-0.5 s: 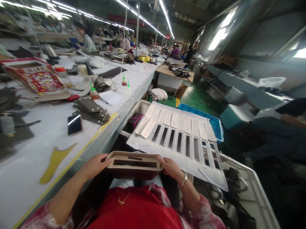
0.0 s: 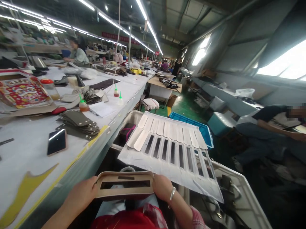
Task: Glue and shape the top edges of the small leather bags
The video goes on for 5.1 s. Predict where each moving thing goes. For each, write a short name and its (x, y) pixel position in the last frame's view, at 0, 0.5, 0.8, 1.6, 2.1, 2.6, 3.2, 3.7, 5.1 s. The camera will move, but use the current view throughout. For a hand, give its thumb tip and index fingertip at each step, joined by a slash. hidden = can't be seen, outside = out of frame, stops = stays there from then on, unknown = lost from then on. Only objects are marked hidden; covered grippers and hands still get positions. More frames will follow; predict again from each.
cream-backed oblong leather panel: (141, 141) (141, 141) (143, 136) (134, 134) (147, 146) (132, 148) (128, 173) (118, 181) (126, 185)
left hand: (97, 183)/(97, 186) (101, 160)/(103, 161) (121, 159)/(124, 152) unknown
right hand: (154, 181)/(153, 182) (146, 150)/(144, 146) (137, 144)/(135, 143) (139, 139)/(138, 139) (141, 129)/(145, 129) (138, 170)/(143, 139) (141, 183)/(137, 161) (125, 190)/(119, 168) (146, 173)/(142, 168)

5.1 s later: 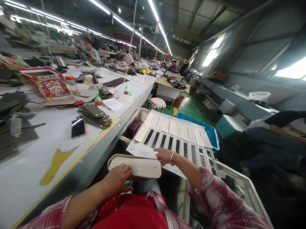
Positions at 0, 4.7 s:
olive leather bag body: (134, 169) (129, 179)
left hand: (130, 190)/(132, 174) (117, 161)/(111, 171)
right hand: (153, 159)/(149, 155) (162, 158)/(162, 168)

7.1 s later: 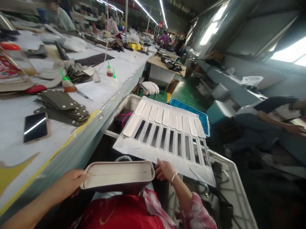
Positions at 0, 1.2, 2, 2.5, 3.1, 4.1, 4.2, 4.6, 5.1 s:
left hand: (92, 175)/(83, 185) (90, 174)/(85, 183) (87, 171)/(85, 181) (86, 173)/(78, 182) (85, 176)/(80, 183) (87, 172)/(84, 180) (89, 173)/(83, 182) (88, 172)/(82, 179) (85, 169)/(85, 178)

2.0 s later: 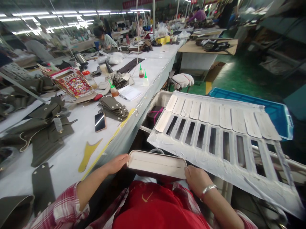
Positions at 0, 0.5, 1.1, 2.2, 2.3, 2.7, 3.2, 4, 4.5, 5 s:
right hand: (188, 175)/(187, 175) (186, 174)/(186, 176) (186, 171)/(186, 176) (186, 169)/(187, 177) (186, 170)/(187, 177) (186, 172)/(186, 175) (187, 172)/(187, 175) (184, 168)/(186, 176) (184, 168)/(186, 178) (180, 170)/(185, 180)

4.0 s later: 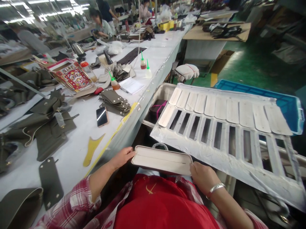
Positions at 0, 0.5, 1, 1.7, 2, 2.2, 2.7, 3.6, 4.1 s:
olive leather bag body: (162, 169) (161, 170) (158, 172) (156, 168) (155, 167) stops
cream-backed oblong leather panel: (162, 160) (161, 161) (158, 161) (155, 161) stops
left hand: (136, 152)/(132, 156) (136, 153)/(132, 157) (136, 155)/(131, 159) (179, 177)/(186, 171) (179, 175)/(185, 169) (180, 177)/(184, 170) (179, 175)/(183, 170) (181, 181)/(184, 170) (182, 183)/(184, 169)

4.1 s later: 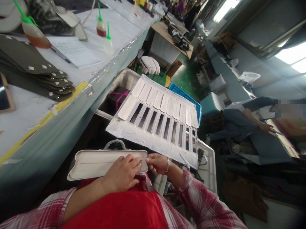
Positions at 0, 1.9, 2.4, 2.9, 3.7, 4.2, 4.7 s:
olive leather bag body: (108, 170) (80, 153) (81, 172) (112, 178) (113, 183) (116, 187) (117, 190)
cream-backed oblong leather panel: (108, 163) (84, 150) (84, 166) (115, 168) (114, 171) (117, 175) (118, 177)
left hand: (139, 181)/(142, 165) (78, 162)/(74, 161) (71, 171)/(67, 167) (80, 169)/(76, 172) (91, 165)/(77, 165) (132, 165)/(138, 164) (132, 168)/(139, 166)

